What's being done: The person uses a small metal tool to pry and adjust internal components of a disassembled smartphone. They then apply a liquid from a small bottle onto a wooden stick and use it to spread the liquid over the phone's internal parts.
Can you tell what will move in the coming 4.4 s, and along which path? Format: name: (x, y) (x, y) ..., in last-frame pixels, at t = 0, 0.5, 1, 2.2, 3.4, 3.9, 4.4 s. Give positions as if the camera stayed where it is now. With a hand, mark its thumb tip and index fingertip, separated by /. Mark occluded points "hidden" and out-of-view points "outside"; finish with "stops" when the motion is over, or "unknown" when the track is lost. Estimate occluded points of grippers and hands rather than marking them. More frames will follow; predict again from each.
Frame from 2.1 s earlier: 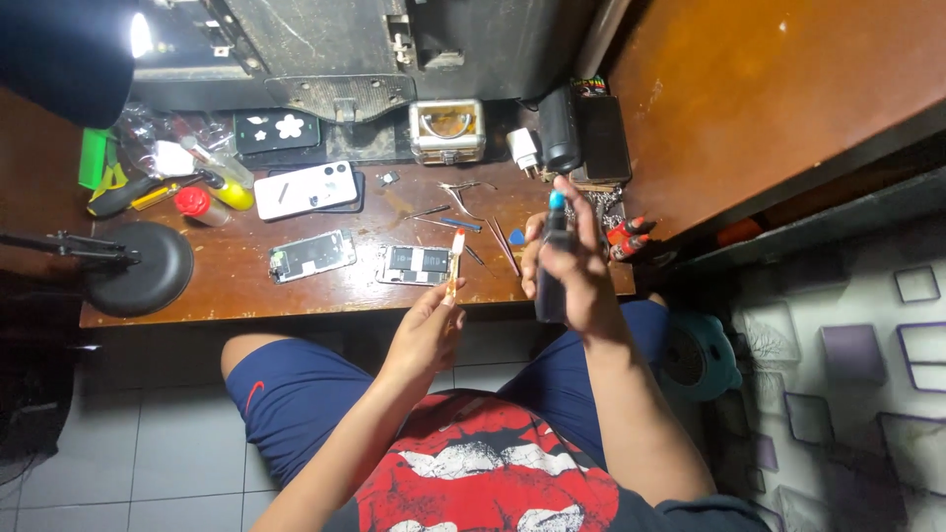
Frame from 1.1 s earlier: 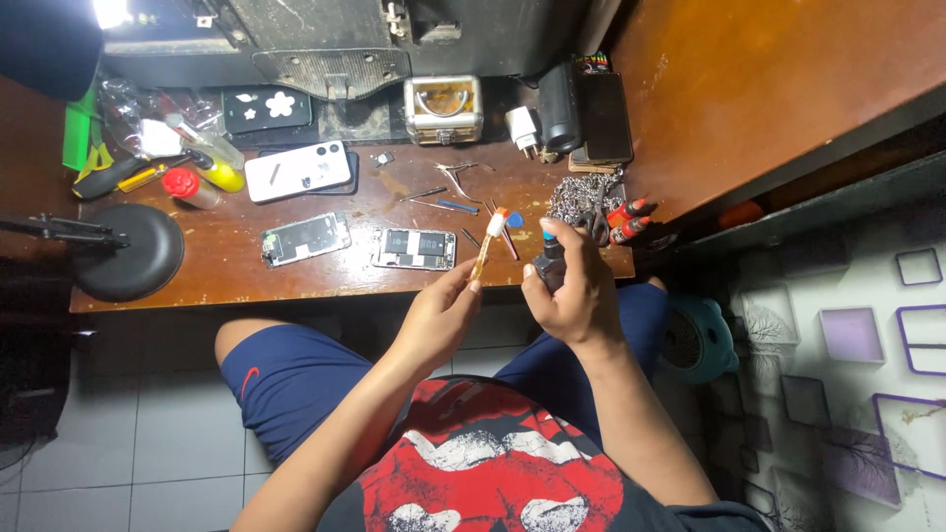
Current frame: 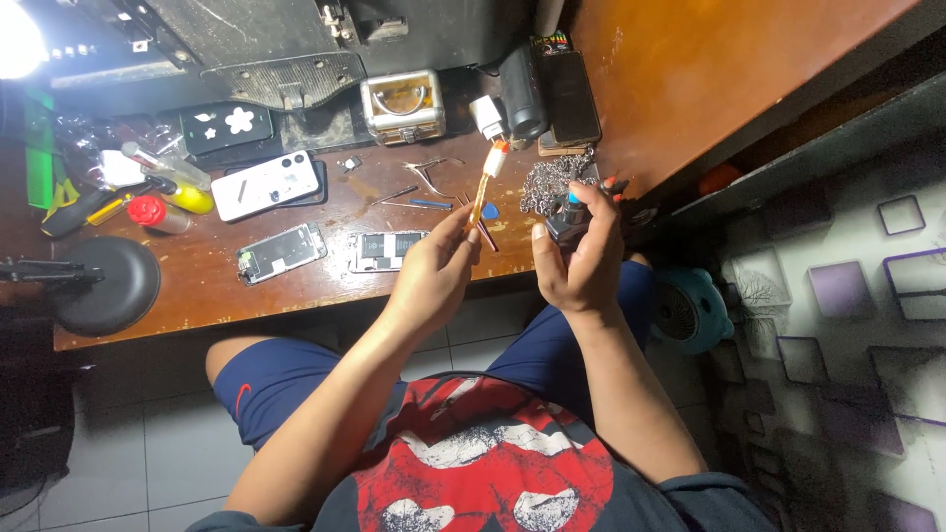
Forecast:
black bottle with blue nozzle: (566, 222) (556, 217) (536, 201) (494, 159) stops
orange toothbrush: (480, 197) (467, 191) (439, 187) (442, 267) (477, 263) (537, 272) (485, 250)
left hand: (477, 234)/(481, 207) (463, 228)/(468, 203) (436, 221)/(443, 193) (445, 283)/(455, 277) (474, 288)/(477, 293) (398, 275)/(397, 229) (406, 269)/(402, 231)
right hand: (544, 225)/(575, 187) (535, 221)/(565, 181) (515, 207)/(551, 160) (472, 169)/(511, 111) (460, 263)/(459, 283) (515, 264)/(511, 263) (489, 267)/(476, 253)

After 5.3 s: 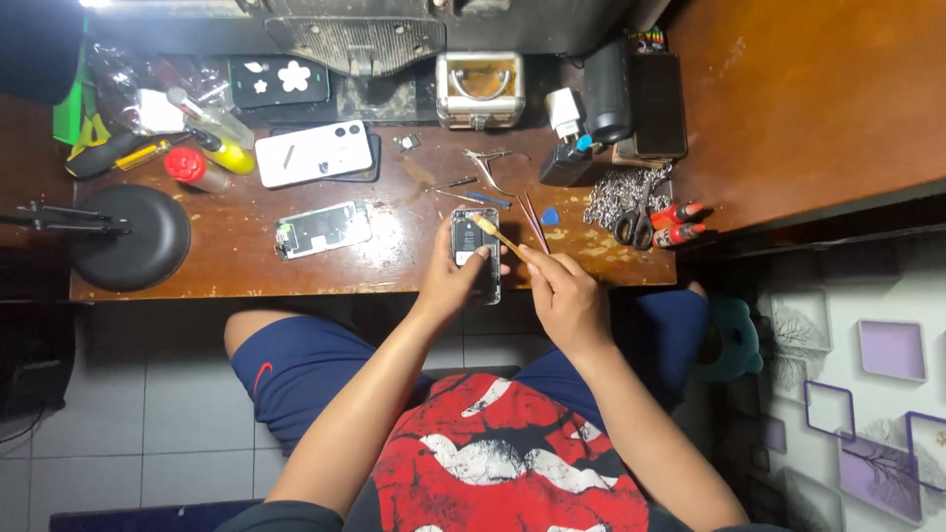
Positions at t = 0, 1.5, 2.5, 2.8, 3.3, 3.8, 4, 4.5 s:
orange toothbrush: (517, 251) (542, 252) (516, 258) (530, 248) (517, 249) (535, 243) (518, 247) (543, 242)
opened smartphone body with battery: (476, 254) (485, 263) (486, 267) (483, 269) (486, 270) stops
right hand: (533, 267)/(520, 250) (558, 269)/(546, 253) (533, 271)/(518, 254) (542, 261)/(532, 245) (530, 261)/(516, 248) (547, 255)/(538, 246) (535, 254)/(520, 245) (559, 247)/(548, 238)

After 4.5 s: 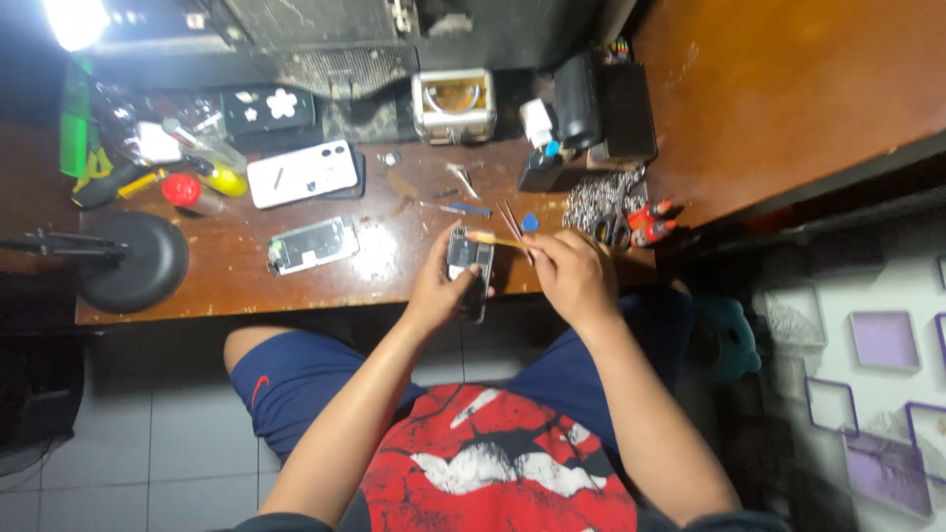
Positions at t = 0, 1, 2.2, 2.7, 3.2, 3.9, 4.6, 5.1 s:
orange toothbrush: (522, 245) (521, 251) (523, 267) (519, 256) (515, 241) (507, 253) (504, 302) (501, 295)
opened smartphone body with battery: (469, 270) (469, 269) (468, 270) (463, 266) (456, 246) (455, 252) (443, 243) (445, 241)
left hand: (471, 269)/(453, 219) (478, 268)/(459, 216) (473, 267)/(454, 215) (468, 261)/(447, 215) (416, 213)/(445, 193) (405, 227)/(439, 203) (447, 240)/(415, 211) (462, 249)/(417, 211)
right hand: (537, 250)/(526, 242) (537, 259)/(524, 251) (535, 277)/(523, 266) (529, 266)/(521, 258) (525, 251)/(517, 242) (518, 260)/(507, 248) (516, 314)/(505, 298) (510, 305)/(500, 286)

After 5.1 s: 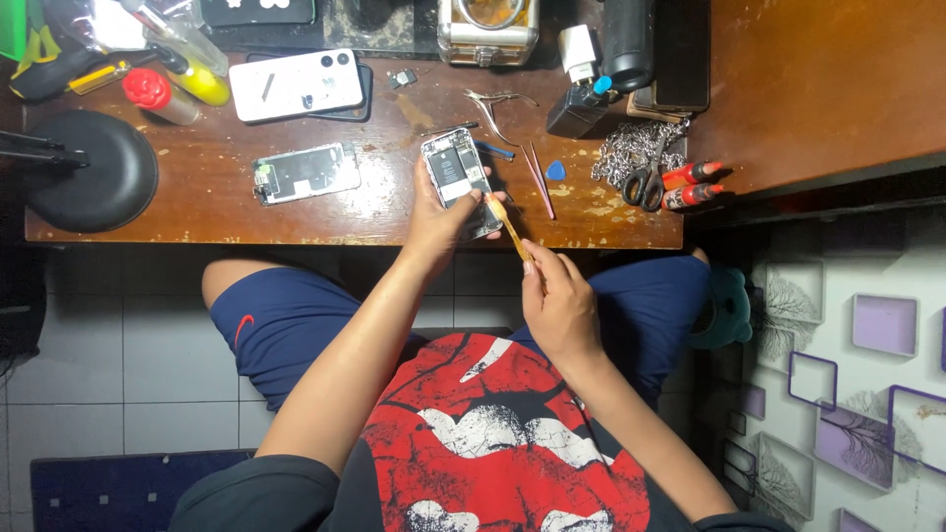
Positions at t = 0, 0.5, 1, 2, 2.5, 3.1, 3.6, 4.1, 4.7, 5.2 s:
orange toothbrush: (523, 251) (510, 236) (522, 236) (517, 246) (535, 239) (539, 233) (544, 230) (543, 228) (545, 225) (552, 223)
left hand: (480, 195)/(431, 145) (476, 197)/(428, 147) (475, 198)/(425, 144) (473, 199)/(420, 147) (492, 202)/(416, 141) (497, 202)/(418, 135) (500, 208)/(419, 135) (502, 211)/(426, 135) (493, 208)/(420, 133) (471, 206)/(431, 141)
right hand: (532, 264)/(523, 241) (520, 253)/(512, 235) (537, 255)/(523, 236) (531, 262)/(517, 242) (544, 256)/(536, 234) (551, 250)/(539, 229) (554, 242)/(545, 228) (555, 244)/(547, 232) (560, 241)/(548, 226) (568, 239)/(558, 219)

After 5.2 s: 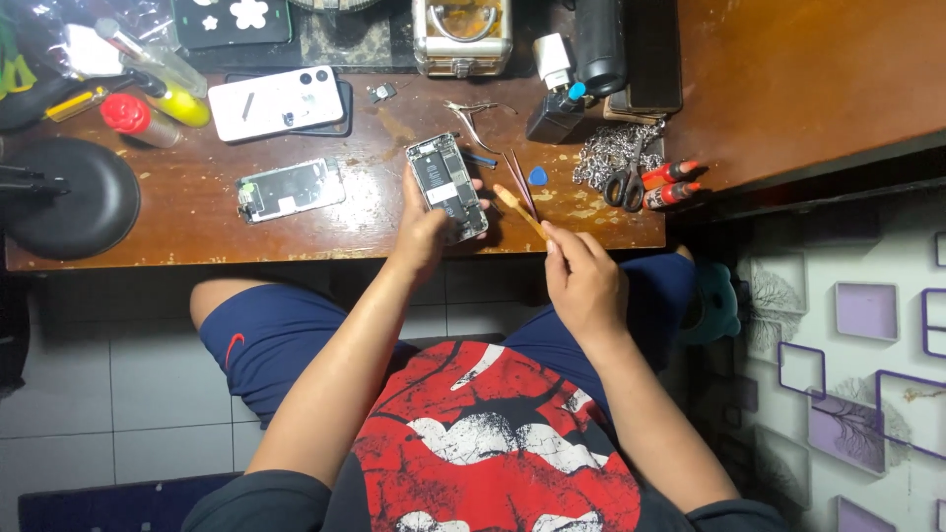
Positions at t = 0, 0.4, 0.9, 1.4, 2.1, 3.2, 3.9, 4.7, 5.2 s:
orange toothbrush: (538, 228) (513, 260) (511, 250) (503, 251) (493, 262) (494, 257) (486, 263) (475, 248) (483, 210)
left hand: (458, 215)/(416, 152) (379, 178)/(421, 150) (374, 173)/(422, 149) (373, 176)/(421, 155) (374, 175)/(421, 154) (370, 178)/(419, 152) (368, 178)/(421, 153) (361, 181)/(423, 149) (386, 176)/(437, 164)
right hand: (554, 243)/(543, 224) (522, 268)/(514, 257) (520, 259)/(514, 250) (513, 260)/(504, 251) (498, 271)/(493, 262) (503, 268)/(497, 259) (495, 271)/(485, 262) (487, 260)/(481, 253) (496, 222)/(489, 213)

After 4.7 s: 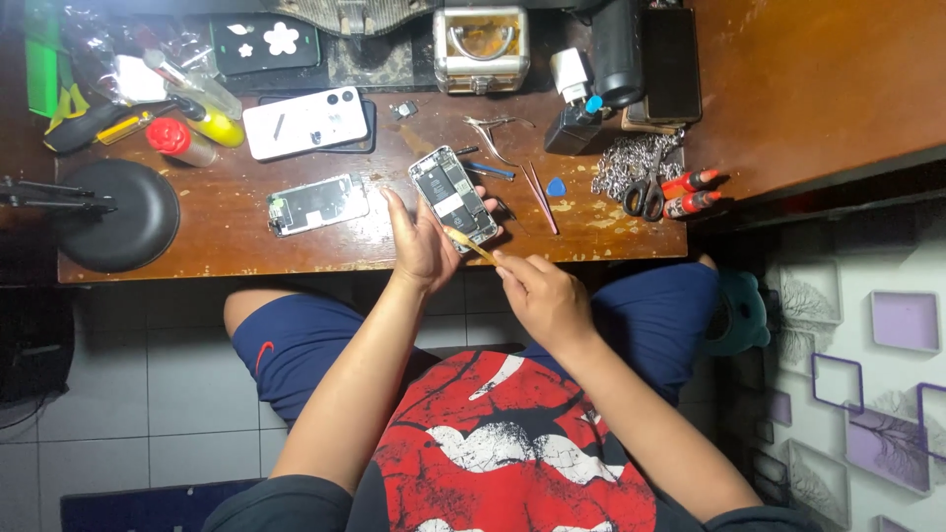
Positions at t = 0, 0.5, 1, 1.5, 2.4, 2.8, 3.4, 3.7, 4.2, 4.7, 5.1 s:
orange toothbrush: (492, 259) (500, 221) (528, 216) (527, 238) (525, 208) (516, 218) (543, 239) (539, 248) (545, 247) (549, 254) (550, 246)
opened smartphone body with battery: (452, 198) (459, 207) (469, 214) (469, 221) (481, 224) stops
left hand: (382, 196)/(441, 164) (406, 190)/(454, 178) (427, 188)/(478, 193) (422, 191)/(461, 176) (506, 238)/(486, 182) (497, 233)/(477, 185) (453, 199)/(475, 181) stops
right hand: (505, 271)/(499, 263) (513, 233)/(506, 225) (539, 230)/(531, 221) (539, 245)/(531, 238) (538, 223)/(527, 212) (533, 231)/(522, 222) (559, 253)/(548, 242) (553, 259)/(543, 250) (561, 258)/(549, 245) (562, 262)/(550, 252) (565, 255)/(554, 243)

